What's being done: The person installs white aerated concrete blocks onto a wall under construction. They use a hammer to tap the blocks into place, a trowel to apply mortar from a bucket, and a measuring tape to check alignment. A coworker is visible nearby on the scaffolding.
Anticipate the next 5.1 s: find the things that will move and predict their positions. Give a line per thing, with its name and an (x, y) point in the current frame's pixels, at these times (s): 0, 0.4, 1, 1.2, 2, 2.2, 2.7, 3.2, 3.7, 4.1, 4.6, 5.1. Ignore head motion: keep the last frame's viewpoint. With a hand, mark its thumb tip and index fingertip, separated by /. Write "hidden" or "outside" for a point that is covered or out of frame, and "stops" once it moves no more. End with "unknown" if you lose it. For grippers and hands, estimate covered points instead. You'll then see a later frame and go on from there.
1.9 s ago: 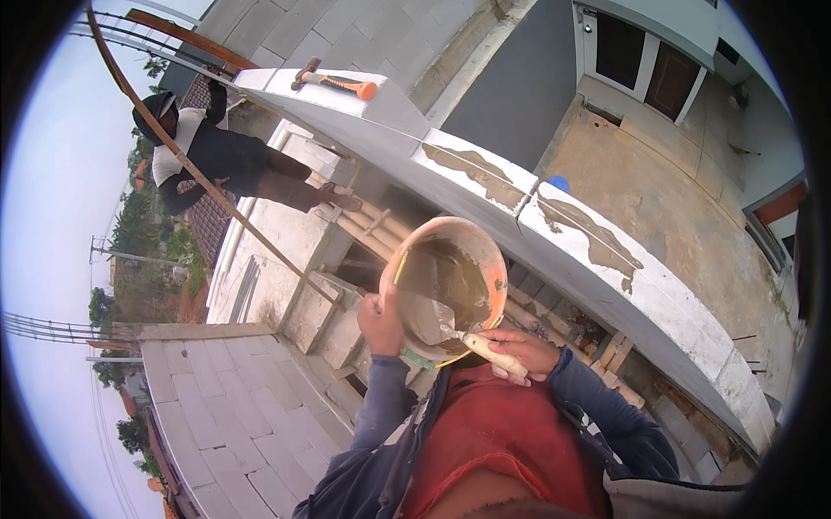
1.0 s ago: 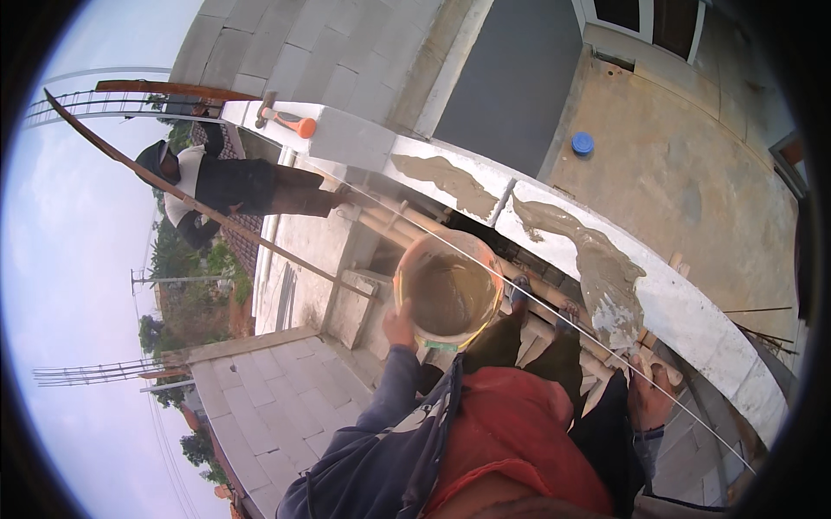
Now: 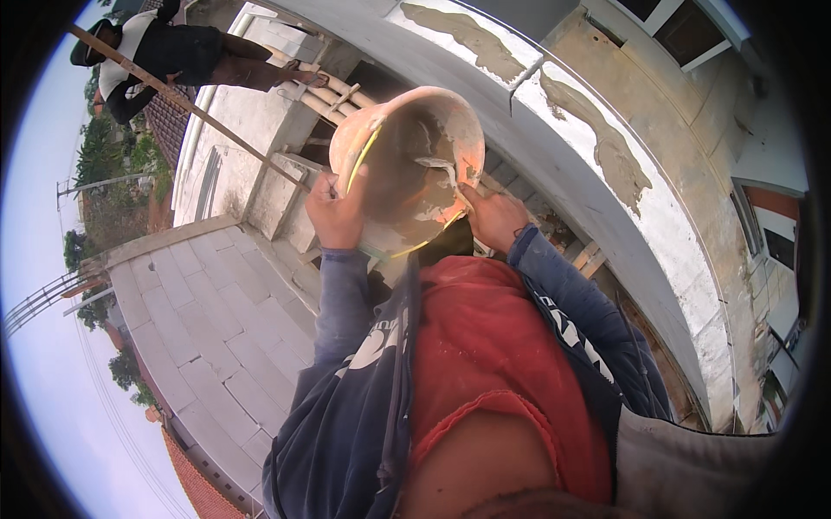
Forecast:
orange mortar bucket with yellow handle: (408, 169) (409, 169) (358, 147) (352, 150) (331, 141) (335, 138) (381, 129) (483, 183) (545, 249) (555, 285) (571, 317) (574, 309)
trowel with pale handle: (453, 179) (423, 204) (404, 133) (421, 69) (395, 43) (366, 58) (415, 144) (475, 185) (550, 269) (559, 298) (568, 312) (576, 308)
left hand: (363, 168)/(351, 183) (381, 160)/(363, 179) (313, 162)/(315, 173) (319, 165)/(318, 175) (300, 154)/(299, 160) (309, 146)/(306, 149) (333, 128)/(348, 131) (454, 156)/(456, 167) (523, 223)/(516, 227) (464, 186)/(461, 183) (428, 182)/(427, 176) (448, 212)/(450, 191)
right hand: (475, 218)/(466, 193) (442, 225)/(436, 200) (437, 157)/(418, 159) (422, 112)/(422, 99) (357, 54)/(382, 46) (331, 77)/(357, 64) (418, 167)/(431, 151) (441, 206)/(465, 199) (531, 270)/(528, 273) (545, 284)/(539, 288) (560, 317)/(560, 320) (575, 299)/(581, 300)

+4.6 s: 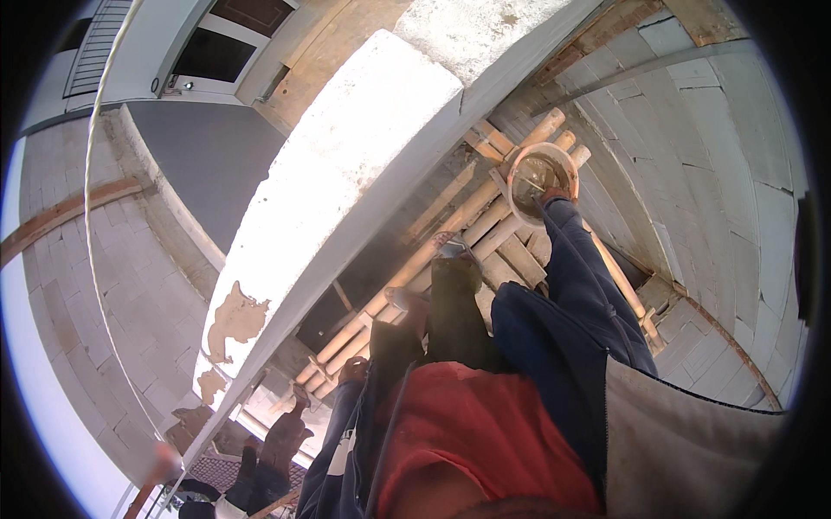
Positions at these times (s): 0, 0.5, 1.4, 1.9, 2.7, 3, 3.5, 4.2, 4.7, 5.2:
left hand: (367, 360)/(363, 357) (365, 388)/(351, 377) unknown
right hand: (542, 196)/(548, 192) (517, 180)/(520, 169) (409, 216)/(412, 211) (381, 269)/(384, 261) (420, 246)/(424, 239) (389, 258)/(394, 250) (393, 253)/(398, 243) (243, 471)/(241, 462) (165, 440)/(156, 432) (166, 456)/(159, 447)

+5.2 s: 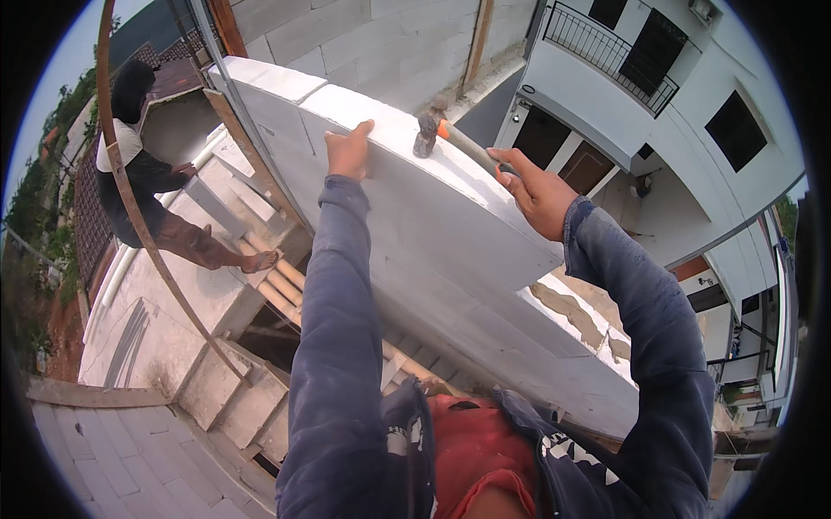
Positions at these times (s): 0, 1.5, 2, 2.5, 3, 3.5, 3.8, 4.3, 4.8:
hammer with orange and black handle: (483, 158) (499, 181) (516, 193) stops
white aerated concrete block: (214, 208) (214, 208) (214, 208) (214, 208) (214, 208) (214, 208) (214, 208) (214, 208) (224, 234)
left hand: (373, 121)/(334, 135) (387, 144)/(357, 133) (376, 144)/(344, 132) (364, 139)/(339, 136) (370, 138)/(337, 130) (375, 236)/(367, 229) (341, 344)/(344, 341) (243, 346)/(258, 338) (262, 317)/(279, 301)
right hand: (508, 178)/(498, 156) (528, 211)/(524, 180) (519, 394)/(517, 381) (502, 424)/(502, 421) (498, 433)/(500, 429) (506, 417)/(509, 412) (499, 399)/(499, 390) (376, 356)/(380, 309) (327, 313)/(365, 276)

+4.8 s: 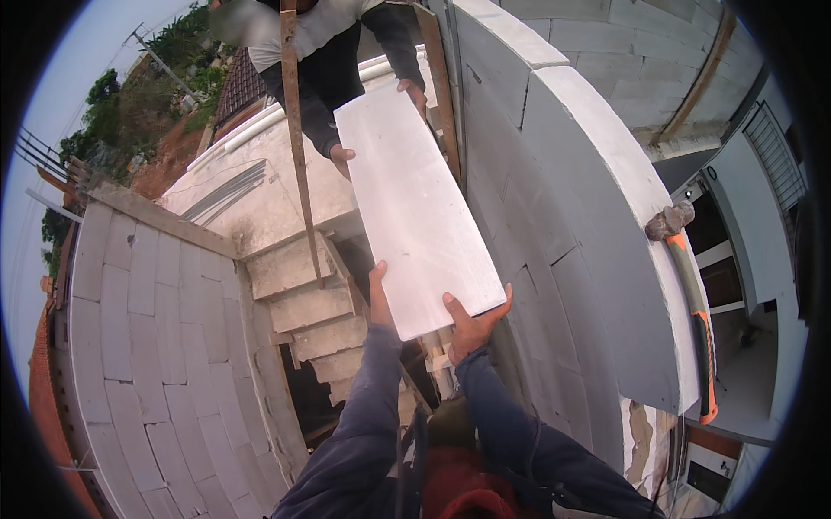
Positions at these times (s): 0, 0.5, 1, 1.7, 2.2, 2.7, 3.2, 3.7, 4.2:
white aerated concrete block: (415, 211) (480, 291) (516, 413) outside outside (655, 511) (650, 494) (646, 493) (647, 482)
left hand: (379, 264)/(404, 254) (412, 253)/(435, 235) (412, 344)/(447, 320) (483, 478)/(506, 449) (621, 487)/(633, 462) (636, 443)/(626, 418) (611, 402)/(590, 394) (619, 411)/(602, 391) (613, 410)/(604, 390)
right hand: (448, 301)/(504, 284) (503, 398)/(557, 361) (515, 503)/(569, 471) outside unknown

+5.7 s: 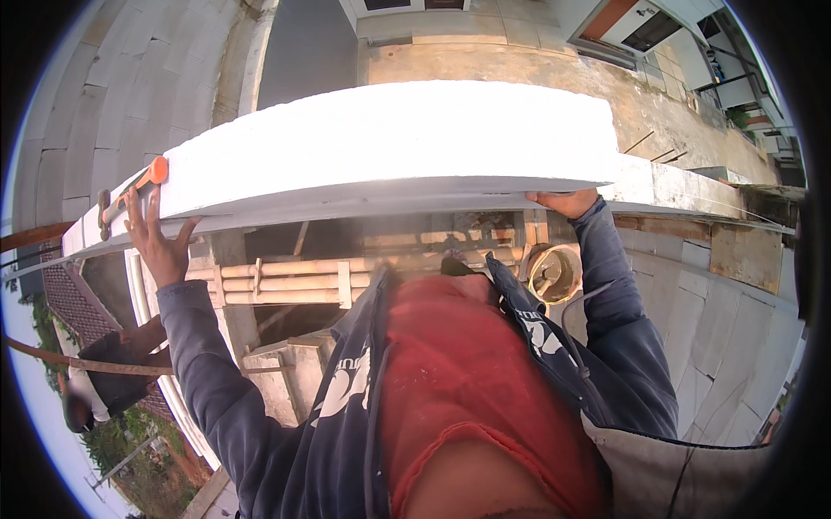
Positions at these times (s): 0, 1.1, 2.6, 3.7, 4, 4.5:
hammer with orange and black handle: (130, 192) (130, 192) (130, 192) (133, 196) (131, 185) outside
white aerated concrete block: (396, 149) (373, 156) (379, 151) (240, 191) (239, 196) (263, 169)
left hand: (195, 218)/(157, 188) (210, 214)/(163, 194) (201, 210)/(160, 195) (287, 206)/(279, 173) (279, 192)/(266, 158) (274, 194)/(253, 157)
right hand: (525, 198)/(530, 170) (536, 192)/(544, 160) (533, 192)/(541, 158) (149, 198)/(147, 171) (143, 186)/(143, 162) outside

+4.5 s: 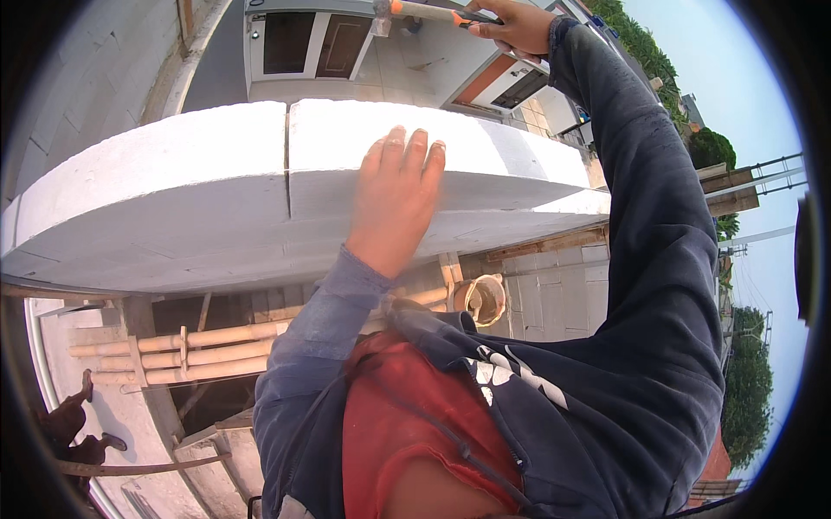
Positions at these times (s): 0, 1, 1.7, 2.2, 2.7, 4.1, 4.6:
hammer with orange and black handle: (454, 18) (526, 67) (634, 282) (589, 237) (574, 237) (560, 259) (546, 275)
white aerated concrete block: (435, 156) (429, 172) (466, 168) (475, 169) (472, 173) (459, 202) (450, 206)
left hand: (426, 182)/(437, 142) (422, 194)/(433, 147) (482, 191)/(511, 135) (476, 193)/(515, 135) (478, 189)/(514, 136) (428, 223)/(444, 159) (346, 220)/(305, 198)
right hand: (471, 33)/(472, 22) (545, 89)/(539, 72) (628, 273)/(626, 278) (576, 249)/(576, 240) (562, 257)/(562, 243) (546, 274)/(550, 266) (542, 265)/(542, 263)

